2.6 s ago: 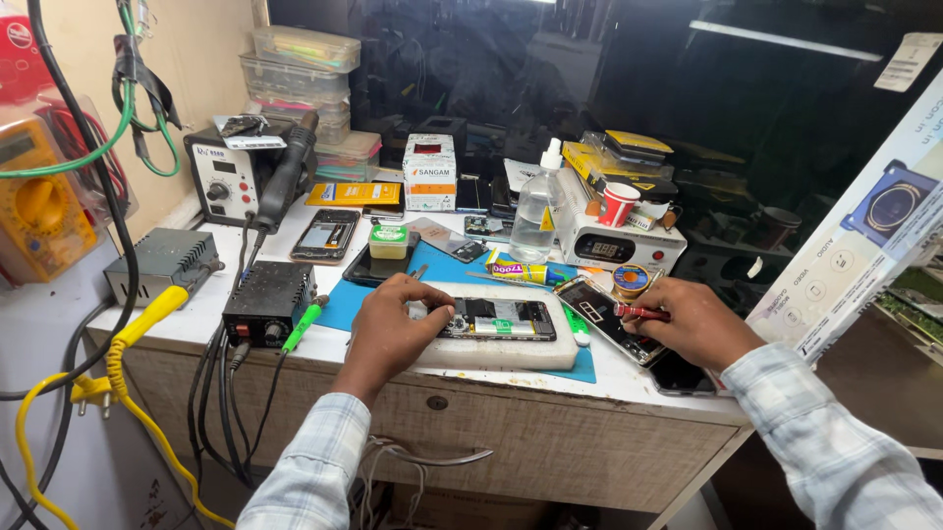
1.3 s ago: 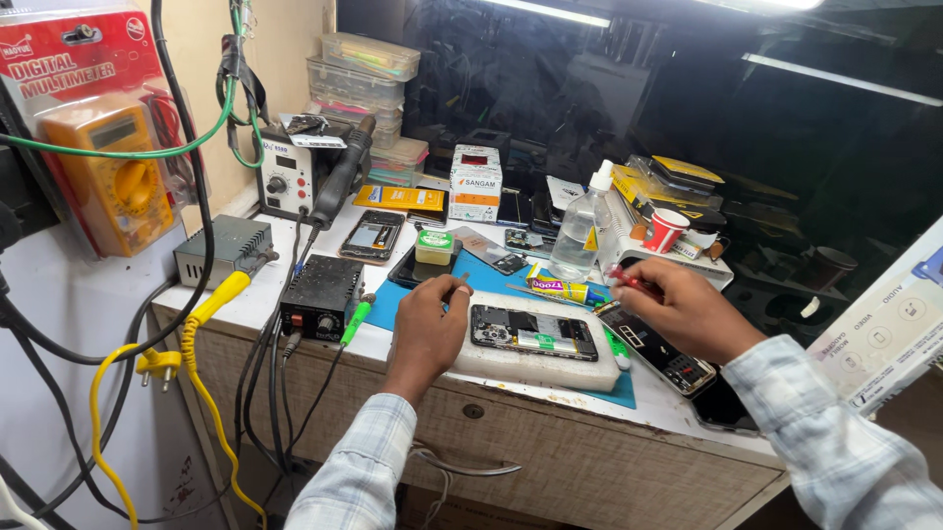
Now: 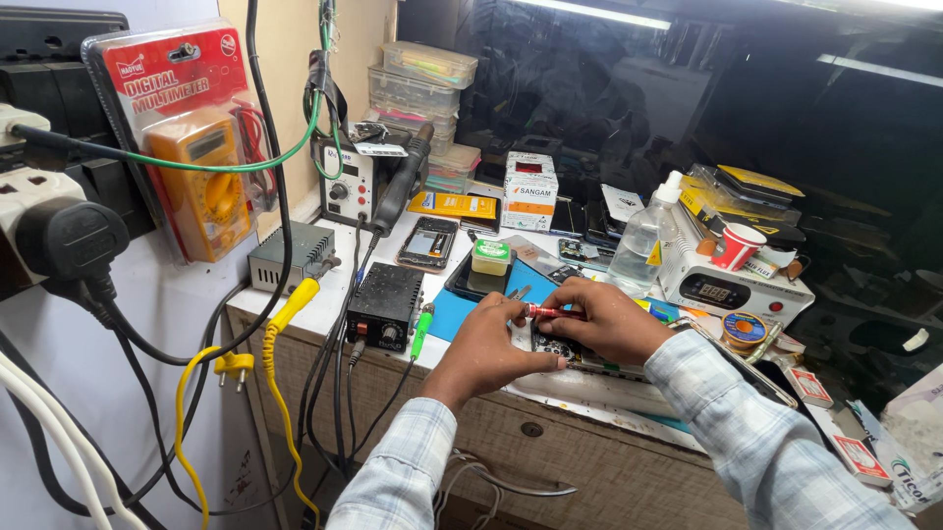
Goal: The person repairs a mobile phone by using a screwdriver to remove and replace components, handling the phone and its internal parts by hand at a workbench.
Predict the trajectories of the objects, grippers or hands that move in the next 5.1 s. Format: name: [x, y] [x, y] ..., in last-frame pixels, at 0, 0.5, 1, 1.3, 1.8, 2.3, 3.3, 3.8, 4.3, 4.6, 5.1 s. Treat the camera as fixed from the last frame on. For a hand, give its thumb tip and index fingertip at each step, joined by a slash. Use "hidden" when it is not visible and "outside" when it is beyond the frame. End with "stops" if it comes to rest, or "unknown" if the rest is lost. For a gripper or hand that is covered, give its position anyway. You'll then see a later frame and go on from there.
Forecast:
red precision screwdriver: [556, 312] [558, 316] [565, 283] [561, 301] [572, 272] [608, 272] [596, 278] stops
left hand: [563, 372]/[535, 324] [564, 371]/[533, 318] [564, 370]/[537, 319] [564, 369]/[542, 315] [552, 357]/[535, 319] [529, 333]/[535, 312] [535, 321]/[538, 311] [532, 317]/[534, 312] [537, 317]/[532, 313] [537, 315]/[528, 314] [532, 327]/[536, 312]
right hand: [543, 326]/[547, 317] [548, 332]/[543, 320] [565, 294]/[549, 294] [563, 308]/[548, 310] [567, 295]/[554, 298] [599, 269]/[640, 245] [588, 271]/[628, 249] stops

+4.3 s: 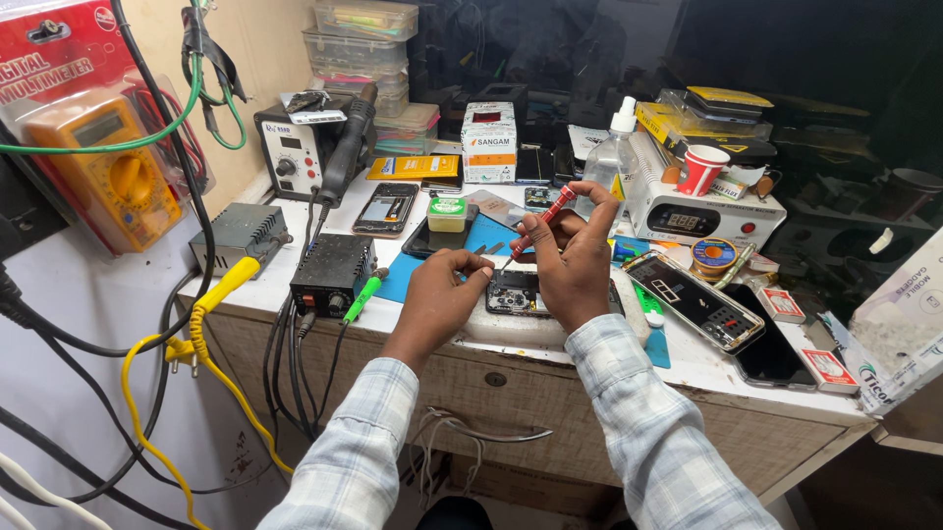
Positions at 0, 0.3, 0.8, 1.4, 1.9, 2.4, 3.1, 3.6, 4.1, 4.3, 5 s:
red precision screwdriver: [539, 225] [539, 225] [535, 224] [536, 225] [535, 225] [536, 226] [527, 228] [499, 229] stops
right hand: [528, 217]/[568, 190] [528, 218]/[566, 188] [527, 218]/[564, 190] [525, 222]/[563, 192] [527, 219]/[564, 191] [527, 218]/[566, 190] [514, 227]/[549, 195] [486, 254]/[509, 183] stops

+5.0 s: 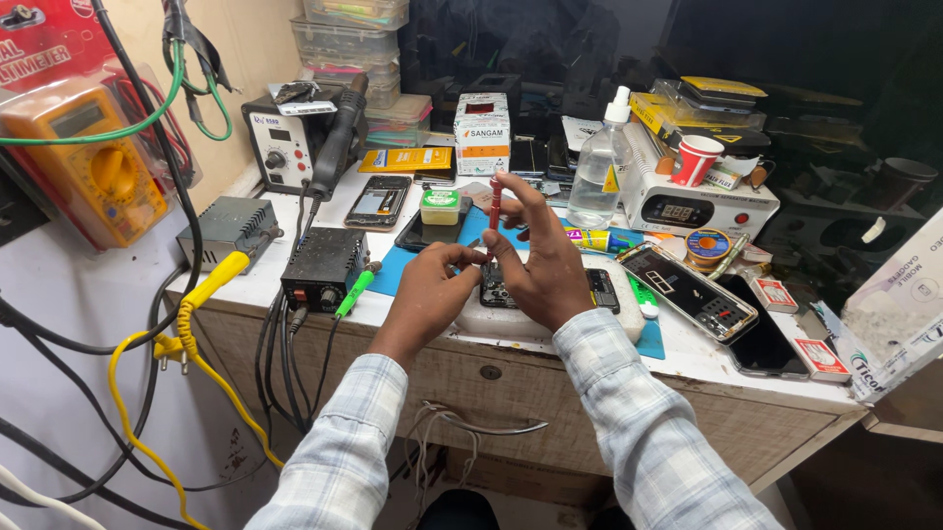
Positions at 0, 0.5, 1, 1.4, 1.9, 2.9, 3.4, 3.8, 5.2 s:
red precision screwdriver: [494, 219] [495, 223] [494, 224] [497, 225] [639, 182] [700, 247] [549, 231] [535, 234] [544, 205]
left hand: [479, 271]/[483, 259] [480, 276]/[483, 259] [481, 277]/[483, 257] [481, 277]/[484, 258] [477, 276]/[486, 261] [482, 270]/[482, 261] [507, 299]/[489, 255] stops
right hand: [478, 243]/[507, 178] [487, 243]/[508, 177] [480, 245]/[506, 185] [486, 244]/[507, 185] [619, 194]/[615, 153] [691, 262]/[705, 258] [531, 244]/[538, 237] [521, 253]/[520, 241] [530, 207]/[557, 183]

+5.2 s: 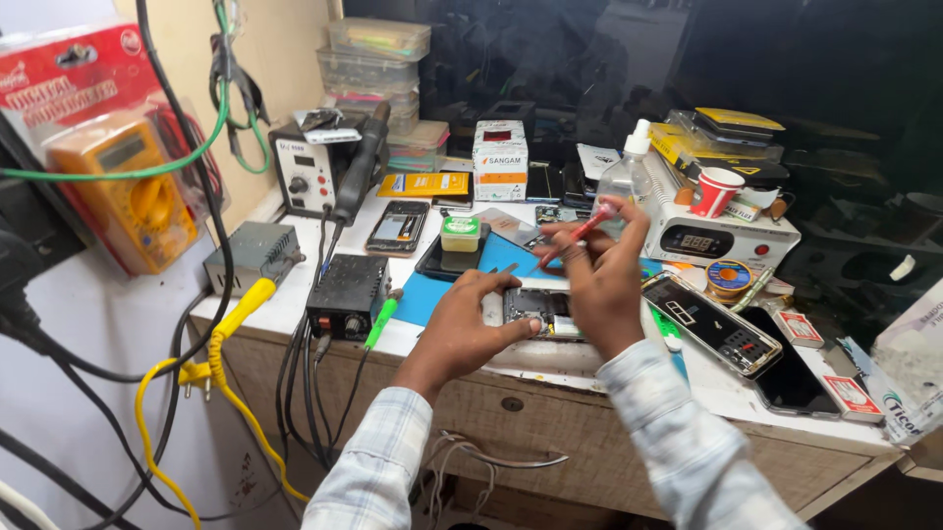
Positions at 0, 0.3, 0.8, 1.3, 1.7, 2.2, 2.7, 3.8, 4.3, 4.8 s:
red precision screwdriver: [576, 234] [571, 247] [564, 248] [555, 242] [550, 237] [546, 241] [547, 243] [723, 239] [737, 306] [754, 281]
right hand: [562, 235]/[589, 212] [555, 249]/[596, 213] [550, 246]/[592, 215] [543, 251]/[576, 207] [538, 262]/[561, 196] [533, 264]/[557, 202] [535, 264]/[564, 202] [701, 255]/[715, 265] [723, 325]/[729, 318] [748, 291]/[760, 291]

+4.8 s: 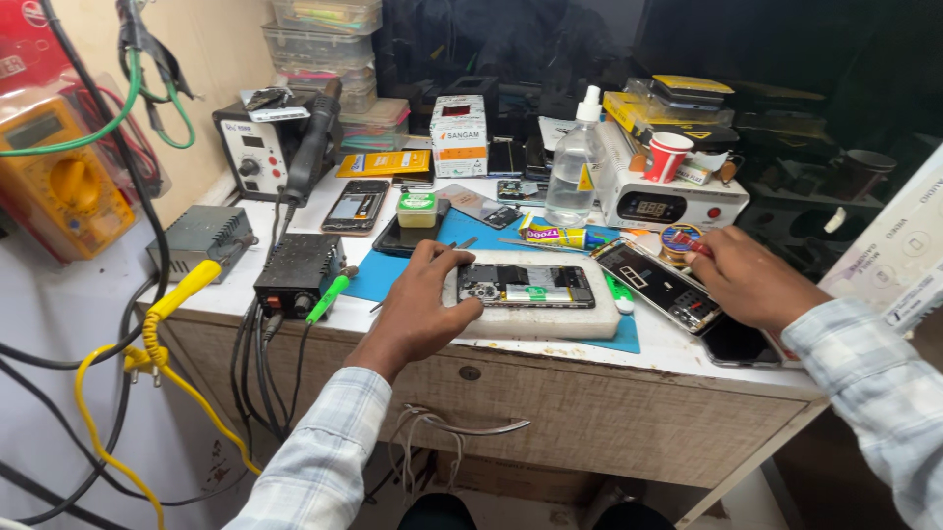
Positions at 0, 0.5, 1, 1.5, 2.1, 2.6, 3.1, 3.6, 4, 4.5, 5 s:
red precision screwdriver: [698, 247] [584, 247] [496, 284] [498, 290] [508, 278] [537, 229] [524, 241] [499, 240] stops
right hand: [692, 257]/[705, 257] [586, 264]/[592, 265] [507, 295]/[493, 284] [501, 301]/[492, 289] [487, 302]/[493, 295] [521, 231]/[568, 194] [507, 244]/[554, 206] [496, 257]/[517, 201] [489, 258]/[513, 202] [483, 259]/[526, 204] [484, 258]/[523, 205]

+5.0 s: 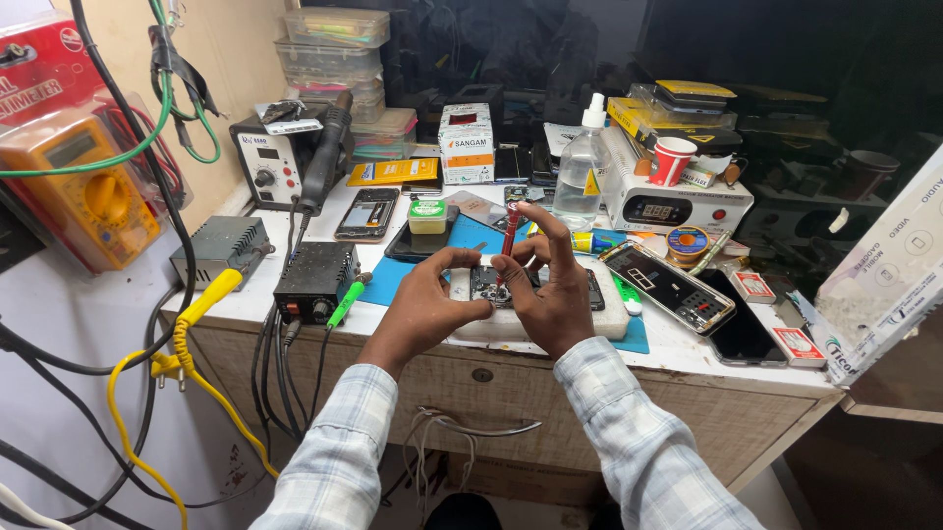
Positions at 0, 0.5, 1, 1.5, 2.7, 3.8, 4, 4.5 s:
red precision screwdriver: [507, 246] [509, 242] [647, 187] [695, 279] [508, 249] [482, 267] [481, 274] [481, 280]
left hand: [487, 309]/[476, 258] [485, 311]/[477, 261] [487, 311]/[478, 262] [485, 316]/[475, 250] [485, 317]/[468, 246] [444, 281]/[456, 253] stops
right hand: [492, 260]/[528, 207] [493, 263]/[528, 209] [630, 208]/[627, 183] [677, 298]/[690, 289] [498, 266]/[509, 253] [476, 287]/[483, 275] [480, 291]/[479, 280] [485, 296]/[484, 288]

